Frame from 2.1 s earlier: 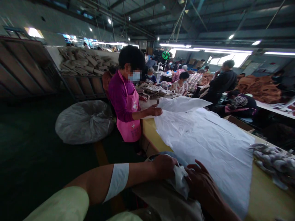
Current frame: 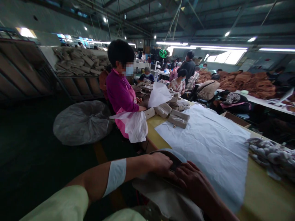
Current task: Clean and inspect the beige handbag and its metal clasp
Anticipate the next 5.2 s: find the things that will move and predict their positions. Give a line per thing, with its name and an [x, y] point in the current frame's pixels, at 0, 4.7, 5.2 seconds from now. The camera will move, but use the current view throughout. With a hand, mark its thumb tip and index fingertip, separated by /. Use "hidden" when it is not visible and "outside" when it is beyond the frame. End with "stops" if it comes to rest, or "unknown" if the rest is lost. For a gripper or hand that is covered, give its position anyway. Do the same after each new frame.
beige handbag with metal clasp: [167, 198] hidden [184, 188]

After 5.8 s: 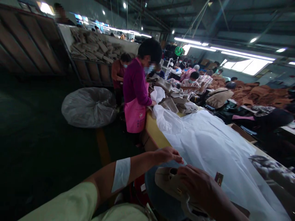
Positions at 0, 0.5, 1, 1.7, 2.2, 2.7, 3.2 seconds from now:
beige handbag with metal clasp: [190, 195] [184, 189] [183, 190] [181, 193] [180, 194] [180, 196] [177, 194]
left hand: [185, 161]/[181, 163] [182, 158]/[176, 160] [178, 163]/[171, 161] [177, 166]/[172, 165] [176, 167]/[170, 166] [177, 169]/[171, 171] [174, 163]/[170, 167]
right hand: [183, 177]/[177, 179] [178, 161]/[177, 161] [177, 162]/[173, 164] [177, 163]/[173, 167] [175, 166]/[173, 169] [174, 169]/[172, 174] [173, 167]/[171, 171]

